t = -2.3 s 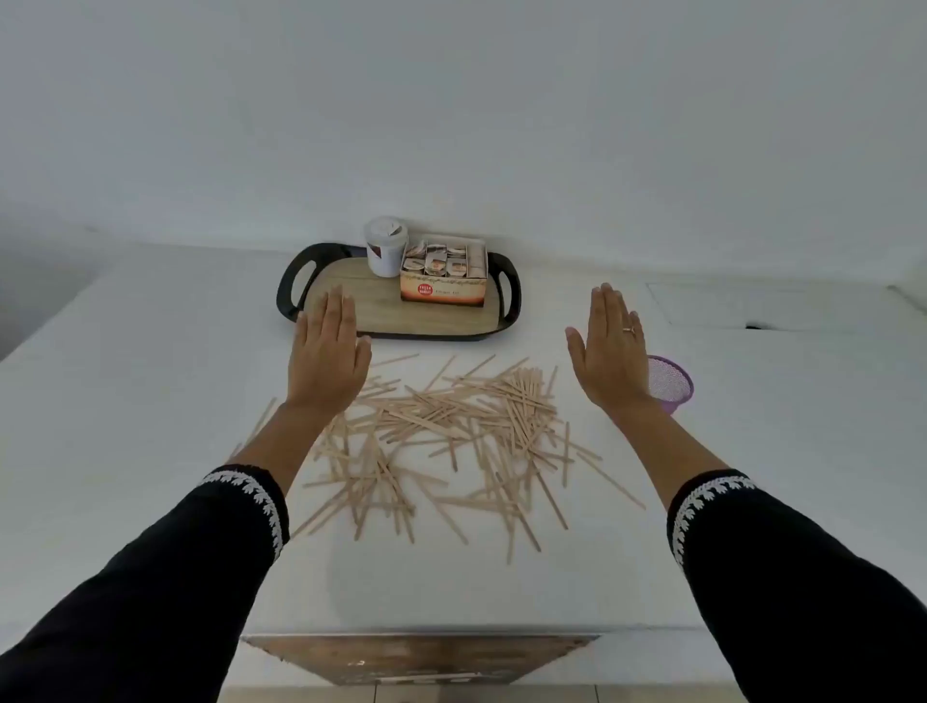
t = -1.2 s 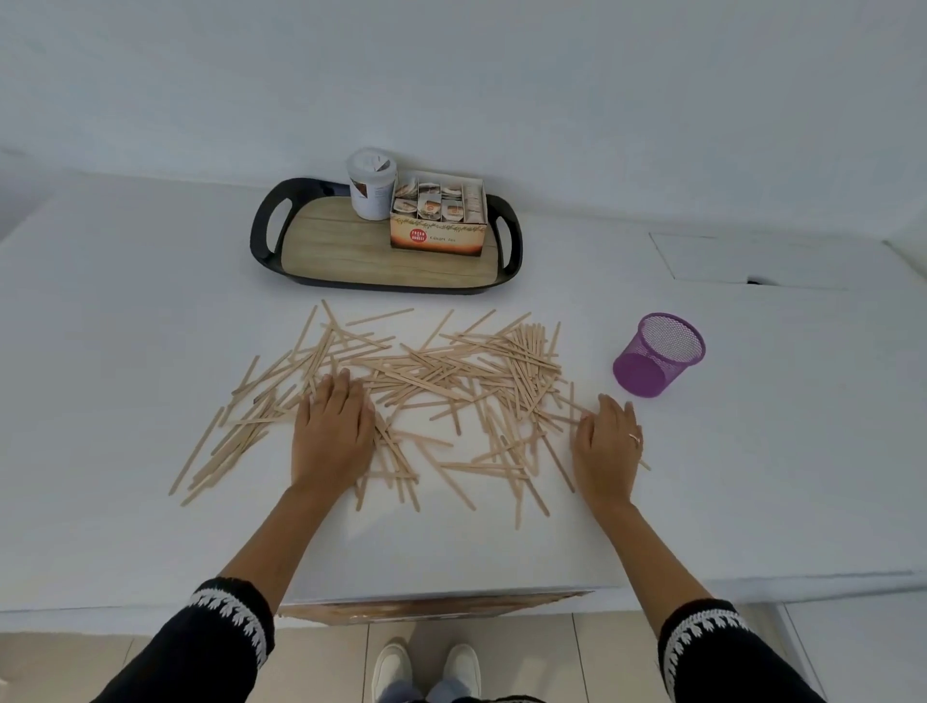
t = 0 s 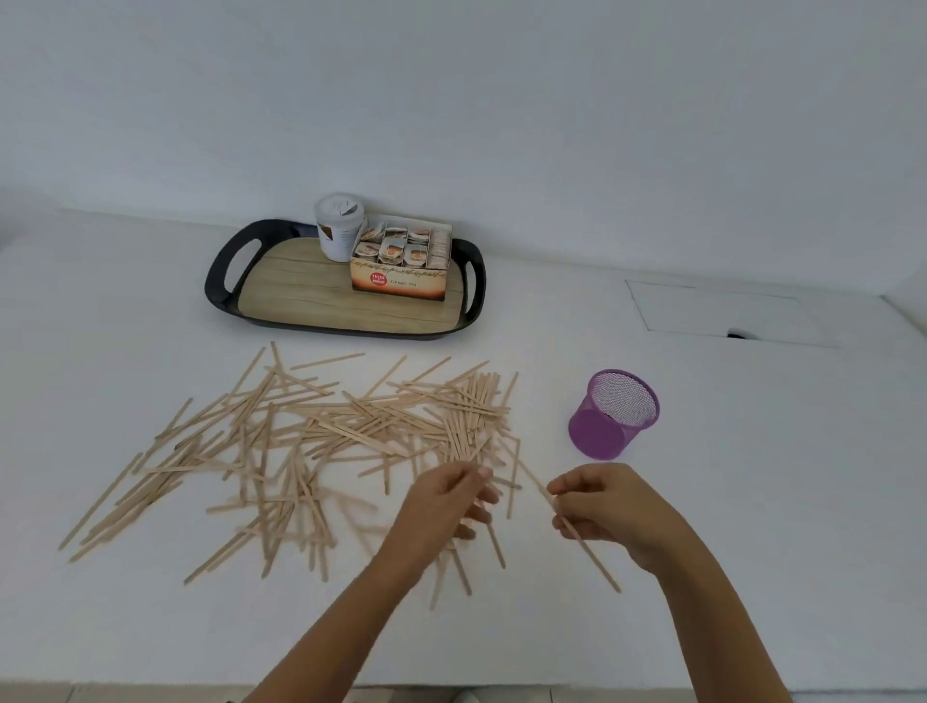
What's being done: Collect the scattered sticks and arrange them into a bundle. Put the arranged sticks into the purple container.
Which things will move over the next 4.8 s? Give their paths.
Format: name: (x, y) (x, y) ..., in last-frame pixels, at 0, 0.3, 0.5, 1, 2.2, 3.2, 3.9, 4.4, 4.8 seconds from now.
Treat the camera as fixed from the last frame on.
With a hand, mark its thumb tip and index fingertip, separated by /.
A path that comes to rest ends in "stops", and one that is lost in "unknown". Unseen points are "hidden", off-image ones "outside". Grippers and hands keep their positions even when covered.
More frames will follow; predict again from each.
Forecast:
bundle of wooden sticks: (568, 528) (538, 524) (486, 530) (430, 505) (413, 492) (443, 408) (425, 444) (430, 436) (530, 375)
left hand: (488, 472)/(499, 479) (495, 465)/(510, 476) (483, 483)/(503, 495) (433, 489)/(448, 480) (420, 477)/(435, 472) (475, 368)/(451, 417) (420, 382)/(433, 433) (401, 398)/(455, 412) (481, 439)/(459, 402)
right hand: (555, 504)/(548, 497) (555, 550)/(542, 514) (543, 509)/(541, 478) (506, 412)/(514, 402) (477, 408)/(482, 396) (462, 457)/(440, 453) (458, 448)/(436, 447) (458, 443)/(456, 427) (569, 373)/(566, 358)

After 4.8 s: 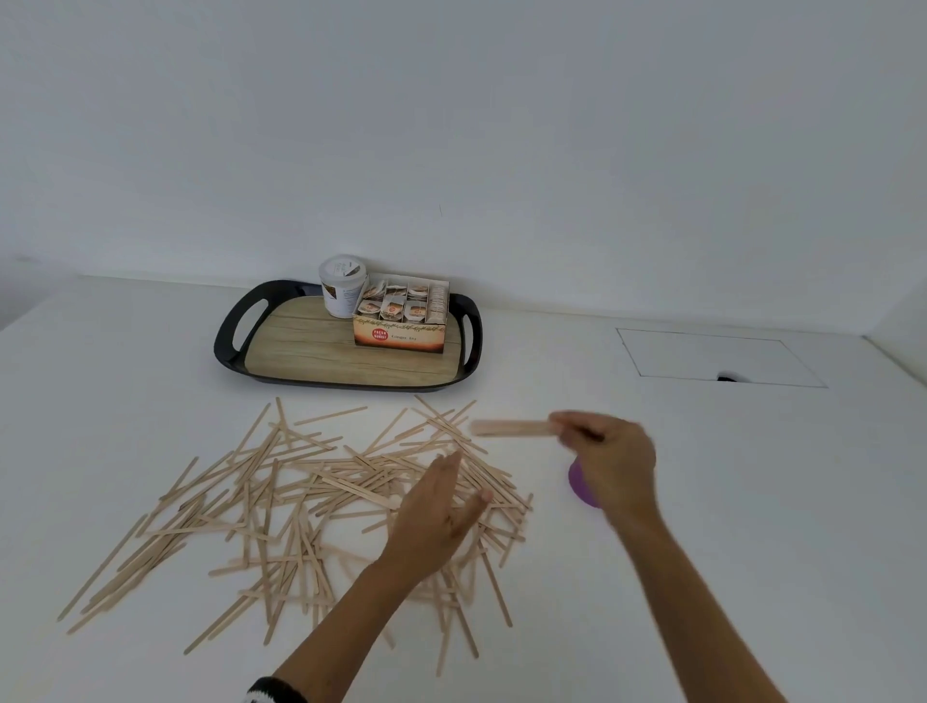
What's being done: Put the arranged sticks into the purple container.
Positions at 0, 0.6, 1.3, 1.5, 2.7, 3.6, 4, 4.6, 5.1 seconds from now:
bundle of wooden sticks: (529, 428) (623, 447) (607, 450) stops
bundle of wooden sticks: hidden hidden hidden hidden (504, 473) (463, 474) (441, 445) (453, 476) (400, 536)
left hand: (484, 492)/(461, 454) (459, 509)/(439, 470) (450, 507)/(436, 468) (447, 507)/(436, 469) (435, 487)/(420, 451) (441, 436)/(467, 455) (463, 407)/(455, 450) (463, 430)/(452, 472) (417, 491)/(414, 501)
right hand: (566, 424)/(562, 410) (629, 435)/(617, 436) (505, 463)/(512, 445) (471, 514)/(484, 472) (501, 476)/(499, 465) (461, 464)/(450, 465) (478, 495)/(461, 494) (465, 480)/(451, 486) (460, 541)/(483, 481)

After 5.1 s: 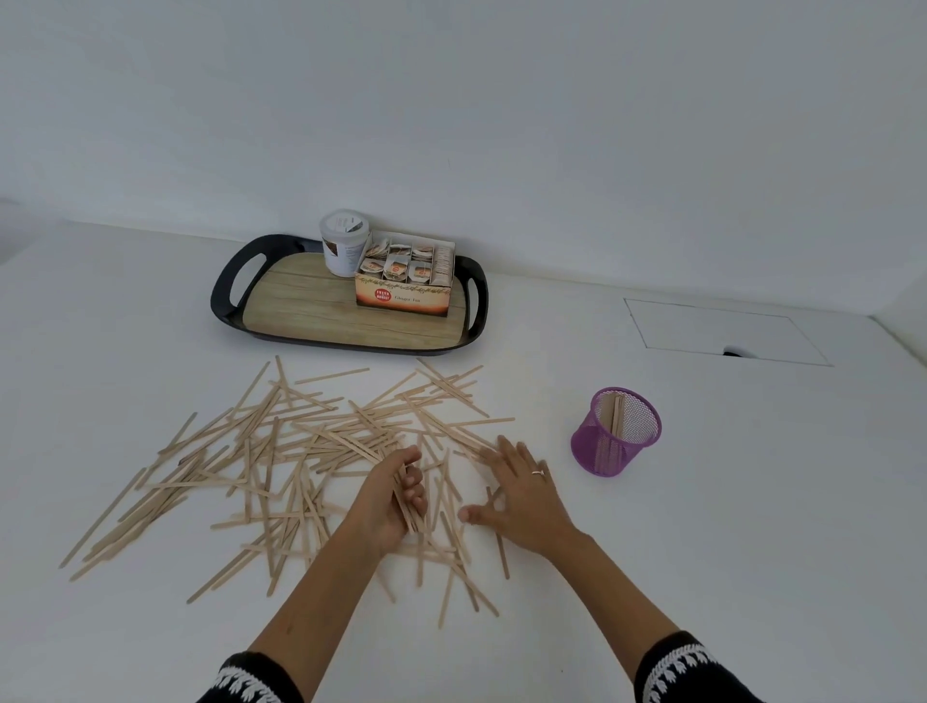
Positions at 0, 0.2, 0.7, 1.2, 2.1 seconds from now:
bundle of wooden sticks: (403, 496) (403, 501) (404, 502) (406, 503) (446, 445)
left hand: (420, 453)/(416, 463) (417, 456)/(419, 466) (415, 456)/(421, 464) (414, 458)/(420, 466) (443, 414)/(467, 439)
right hand: (461, 503)/(485, 446) (485, 477)/(486, 447) (488, 495)/(490, 458) (515, 474)/(501, 470) (459, 452)/(446, 445)

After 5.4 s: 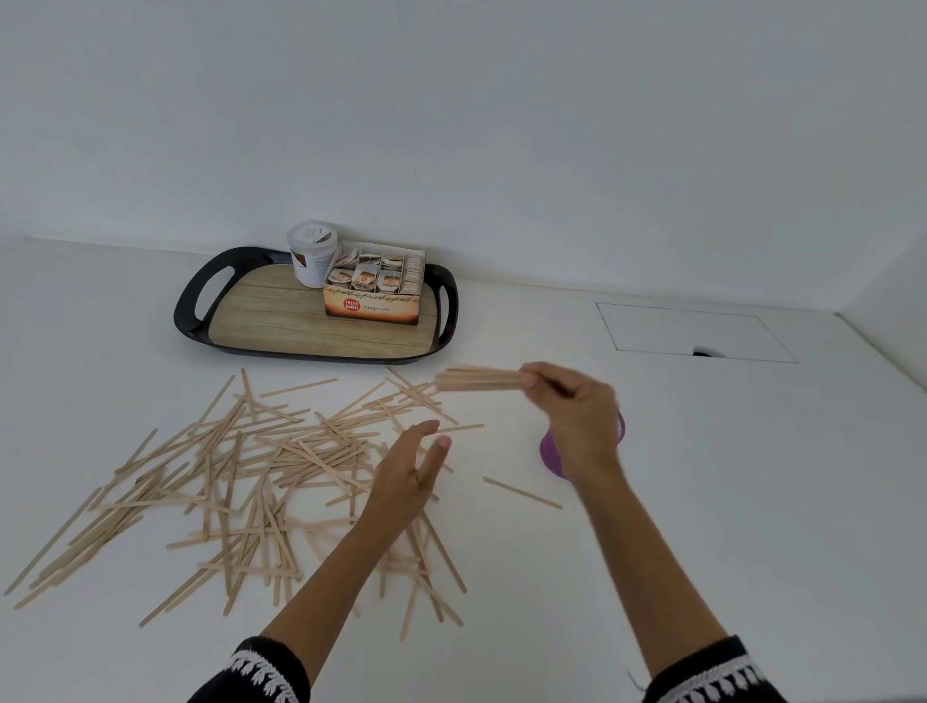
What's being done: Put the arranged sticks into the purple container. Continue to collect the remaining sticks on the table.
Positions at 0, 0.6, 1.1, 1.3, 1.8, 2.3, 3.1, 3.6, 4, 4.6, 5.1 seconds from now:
bundle of wooden sticks: (492, 380) (583, 419) stops
bundle of wooden sticks: hidden hidden hidden hidden (512, 491) (351, 514) (300, 528) (297, 526) (295, 525) (299, 524) (346, 481)
left hand: (446, 436)/(445, 425) (447, 475)/(433, 442) (443, 472)/(433, 441) (440, 471)/(433, 442) (414, 467)/(423, 442) (347, 482)/(370, 486) (305, 493)/(328, 500) (298, 490)/(323, 495) (296, 490)/(321, 494) (301, 490)/(324, 492) (345, 438)/(378, 443)
right hand: (523, 384)/(523, 366) (596, 404)/(579, 409) (595, 392)/(583, 386) (534, 471)/(522, 464) (512, 494)/(512, 490) (364, 492)/(358, 476) (405, 546)/(419, 529) (340, 528)/(375, 487) (390, 503)/(383, 484) (401, 487)/(401, 478) (342, 444)/(334, 441)

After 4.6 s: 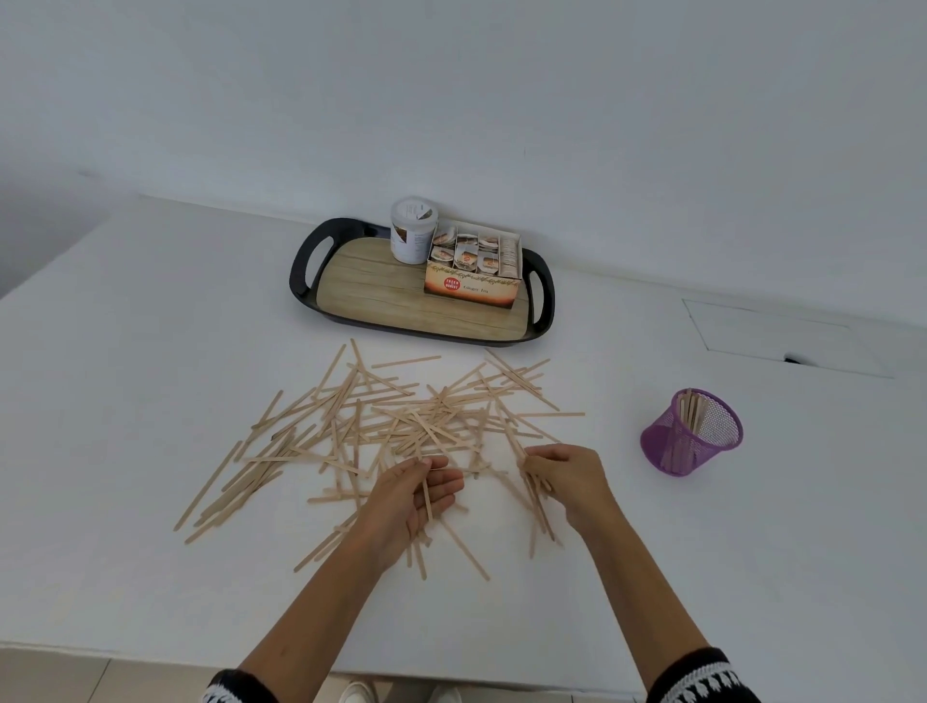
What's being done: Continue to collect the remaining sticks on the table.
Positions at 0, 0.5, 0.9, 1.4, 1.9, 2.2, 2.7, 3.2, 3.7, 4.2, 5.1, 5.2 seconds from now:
bundle of wooden sticks: (426, 493) (476, 457) (457, 436) (489, 414) (460, 424) (398, 460) (394, 469) (395, 473) (396, 471) (402, 468) (422, 422) (419, 425)
left hand: (428, 461)/(448, 464) (474, 416)/(504, 423) (457, 418)/(474, 416) (521, 380)/(495, 420) (461, 382)/(461, 415) (406, 411)/(406, 428) (401, 421)/(407, 437) (400, 424)/(408, 437) (402, 426)/(407, 440) (412, 422)/(418, 433) (396, 386)/(413, 394) (390, 384)/(407, 393)
right hand: (523, 467)/(522, 458) (476, 422)/(467, 417) (512, 428)/(503, 429) (492, 426)/(496, 432) (487, 430)/(474, 428) (534, 428)/(531, 415) (418, 473)/(442, 400) (446, 429)/(439, 415) (486, 447)/(464, 433) (485, 406)/(478, 410) (457, 439)/(455, 432) (465, 441)/(464, 434)

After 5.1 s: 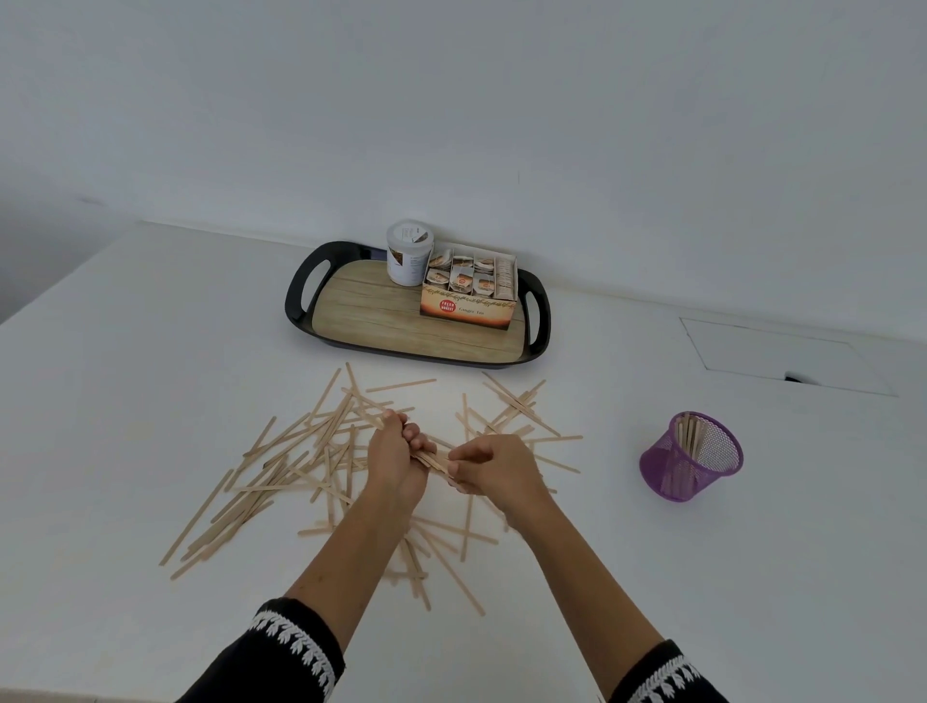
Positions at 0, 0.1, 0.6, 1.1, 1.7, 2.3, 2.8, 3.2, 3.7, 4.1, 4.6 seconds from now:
bundle of wooden sticks: (416, 449) (413, 453) (450, 470) (452, 435) (407, 474) (402, 496) (399, 496) (398, 494) (399, 495) (408, 476) (438, 464)
left hand: (390, 412)/(407, 420) (384, 410)/(401, 419) (426, 418)/(474, 439) (482, 387)/(461, 438) (425, 423)/(415, 454) (415, 444)/(418, 461) (410, 442)/(415, 460) (408, 442)/(413, 460) (409, 445)/(413, 461) (414, 423)/(427, 445) (428, 417)/(461, 433)
right hand: (451, 467)/(449, 460) (458, 470)/(458, 462) (456, 434)/(452, 431) (458, 471)/(441, 463) (451, 467)/(439, 468) (483, 445)/(519, 400) (436, 487)/(454, 436) (481, 481)/(461, 463) (480, 460)/(473, 462) (474, 442)/(460, 437) (439, 443)/(431, 464)

